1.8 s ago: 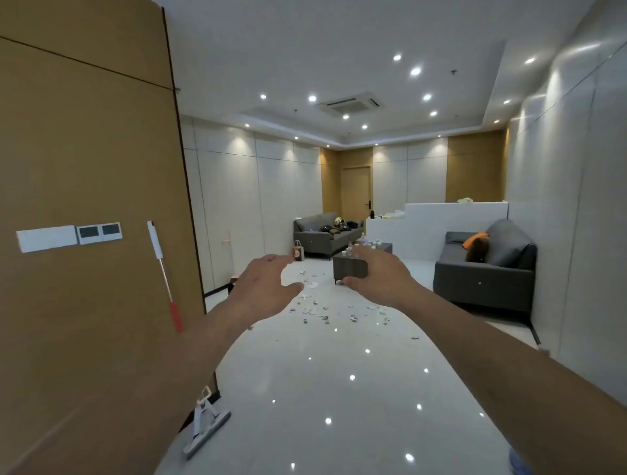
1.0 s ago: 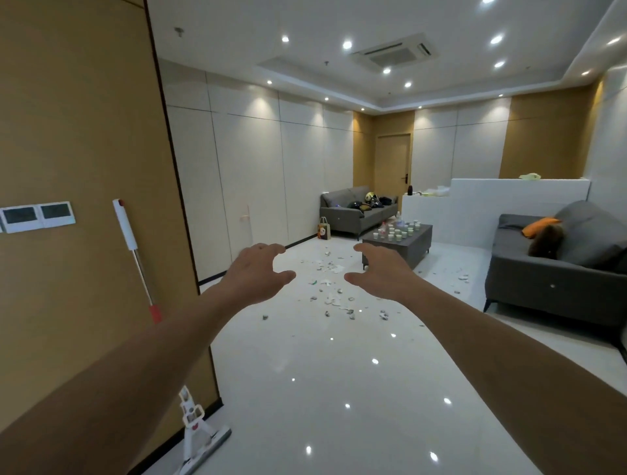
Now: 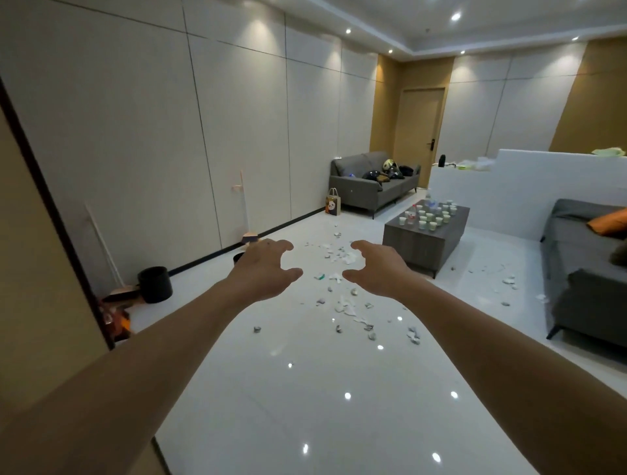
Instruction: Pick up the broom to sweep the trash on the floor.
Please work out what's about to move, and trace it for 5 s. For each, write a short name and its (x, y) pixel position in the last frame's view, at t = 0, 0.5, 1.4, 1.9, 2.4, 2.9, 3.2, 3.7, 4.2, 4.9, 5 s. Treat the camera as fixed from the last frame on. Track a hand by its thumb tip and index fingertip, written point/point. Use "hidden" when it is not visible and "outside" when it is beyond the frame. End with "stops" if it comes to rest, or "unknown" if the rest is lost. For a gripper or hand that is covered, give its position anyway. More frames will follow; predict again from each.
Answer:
peach broom with white pole: (245, 211) (245, 211) (245, 211) (245, 211) (245, 211) (245, 211) (245, 211) (241, 210) (243, 215) (263, 212) (263, 212)
left hand: (301, 268)/(290, 244) (283, 196)/(277, 187) (272, 171)/(268, 168) (265, 167)/(261, 164) (254, 168)/(251, 167) (245, 172)/(241, 172) (242, 177)/(239, 178) (243, 187)/(242, 186) (244, 189)/(242, 190) (248, 188)/(248, 186) (252, 186)/(253, 183)
right hand: (343, 271)/(354, 243) (307, 195)/(313, 184) (284, 175)/(287, 171) (276, 169)/(279, 166) (262, 172)/(264, 171) (254, 176)/(256, 177) (251, 181)/(251, 183) (248, 188)/(248, 190) (244, 194)/(244, 193) (255, 192)/(255, 193) (256, 192)/(256, 193)

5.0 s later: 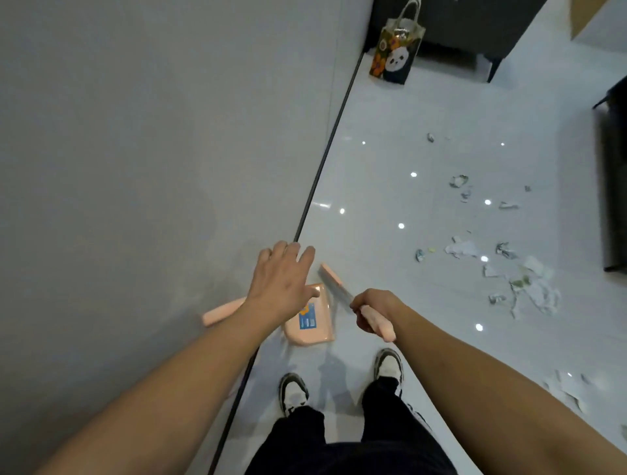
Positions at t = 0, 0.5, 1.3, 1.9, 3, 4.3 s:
peach broom with white pole: (353, 300) (447, 276) (473, 190) (456, 101) (515, 121) (568, 182)
bunch of crumpled paper scraps: (514, 274) (514, 274) (514, 274) (514, 274) (514, 274) outside
left hand: (320, 288)/(310, 250) (475, 263)/(462, 231) (493, 129)/(484, 115) (469, 42)/(460, 37) (547, 27)/(549, 34) outside
right hand: (356, 312)/(355, 311) (495, 294)/(488, 289) (513, 175)/(514, 176) (484, 71)/(494, 67) (529, 63)/(531, 62) (618, 127)/(621, 126)

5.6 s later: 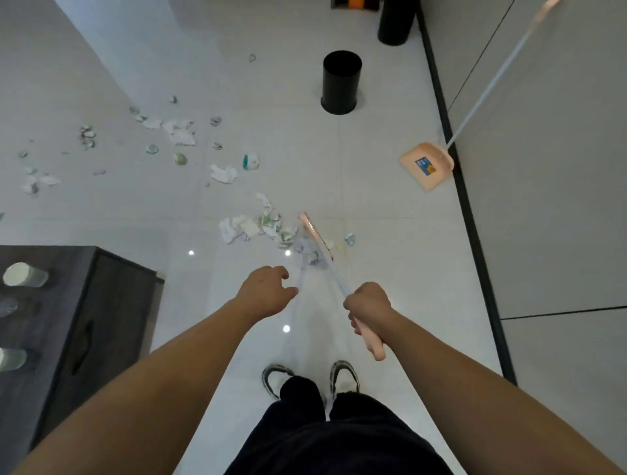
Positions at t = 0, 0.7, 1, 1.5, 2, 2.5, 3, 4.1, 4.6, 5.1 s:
peach broom with white pole: (335, 275) (289, 257) (261, 220) (340, 205) (283, 150) (201, 169) (176, 128) (190, 111) (230, 110) (198, 53)
bunch of crumpled paper scraps: (265, 228) (251, 214) (230, 189) (237, 157) (250, 142) (208, 145) (173, 104) (159, 81) (178, 82) (149, 39)
white and teal wrapper: (250, 162) (250, 162) (250, 162) (250, 162) (250, 162) (250, 162) (168, 82) (173, 65) (187, 65) (161, 20)
left hand: (296, 285)/(284, 273) (248, 255)/(242, 244) (243, 216)/(241, 208) (270, 177)/(265, 172) (254, 161)/(245, 160) (173, 164)/(174, 160) (138, 169)/(142, 166) (161, 148)/(166, 146) (160, 125)/(163, 126) (166, 75)/(168, 77)
right hand: (354, 311)/(353, 308) (287, 281)/(286, 282) (267, 242)/(270, 242) (318, 220)/(321, 222) (285, 173)/(287, 168) (217, 170)/(222, 177) (196, 152)/(195, 151) (196, 129)/(196, 127) (220, 123)/(225, 127) (205, 68)/(206, 65)

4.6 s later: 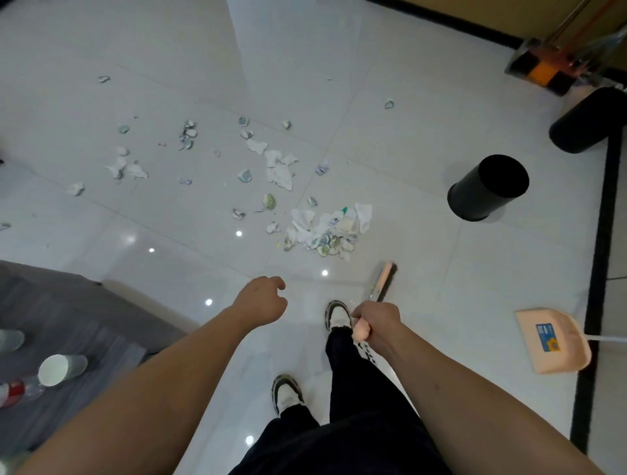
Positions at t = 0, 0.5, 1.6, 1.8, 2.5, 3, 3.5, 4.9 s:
peach broom with white pole: (375, 297) (366, 199) (282, 130) (298, 105) (351, 58) (419, 14) outside outside
bunch of crumpled paper scraps: (323, 231) (311, 153) (248, 107) (250, 90) (285, 114) (273, 126) stops
white and teal wrapper: (346, 213) (338, 136) (285, 79) (283, 63) (324, 38) (271, 135) stops
left hand: (279, 295)/(280, 281) (313, 218)/(312, 209) (244, 151)/(246, 150) (255, 126)/(258, 126) (309, 66)/(306, 69) (366, 25)/(364, 28) (342, 4)/(340, 8) (296, 30)/(285, 38)
right hand: (354, 316)/(356, 313) (367, 226)/(371, 223) (291, 150)/(290, 150) (301, 129)/(301, 126) (365, 77)/(367, 72) (416, 31)/(416, 35) (404, 9)/(403, 12) outside

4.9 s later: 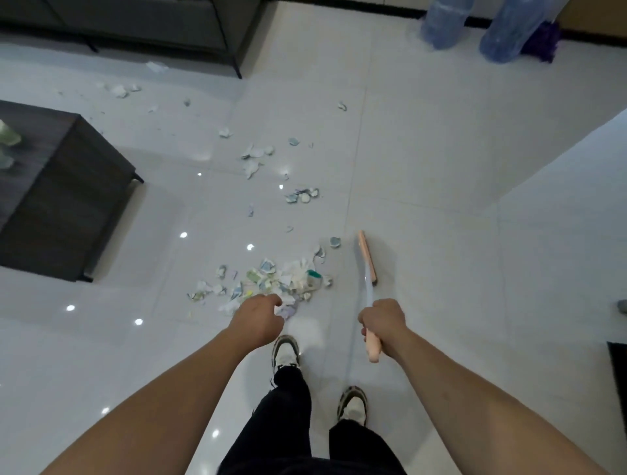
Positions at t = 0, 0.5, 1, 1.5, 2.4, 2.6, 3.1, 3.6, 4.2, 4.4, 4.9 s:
peach broom with white pole: (369, 289) (319, 232) (431, 133) (441, 71) (369, 17) (371, 31) (391, 19) (392, 46) (383, 13) (371, 31) (347, 24)
bunch of crumpled paper scraps: (276, 284) (289, 276) (283, 266) stops
left hand: (277, 313)/(278, 298) (270, 241)/(275, 231) (361, 144)/(357, 139) (393, 87)/(389, 86) (356, 53)/(345, 60) (377, 61)/(366, 70) (396, 66)/(384, 75) (400, 73)/(387, 81) (373, 48)/(362, 57) (366, 47)/(354, 57) (362, 62)/(351, 74)
right hand: (366, 320)/(369, 315) (338, 262)/(339, 261) (444, 167)/(453, 152) (455, 95)/(456, 89) (387, 29)/(385, 24) (393, 33)/(390, 28) (407, 33)/(406, 32) (419, 41)/(415, 48) (398, 23)/(396, 24) (392, 34)/(386, 37) (370, 29)/(366, 35)

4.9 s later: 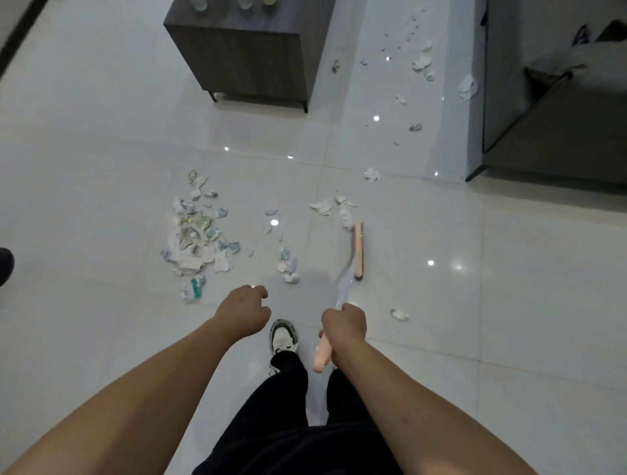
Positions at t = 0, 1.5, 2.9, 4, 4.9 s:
peach broom with white pole: (346, 284) (295, 274) (393, 387) (319, 342) (346, 202)
left hand: (264, 304)/(264, 291) (249, 277)/(253, 266) (275, 357)/(278, 338) (222, 340)/(226, 325) (262, 237)/(264, 230)
right hand: (331, 321)/(327, 316) (281, 310)/(286, 297) (360, 412)/(359, 410) (313, 383)/(313, 381) (340, 232)/(340, 230)

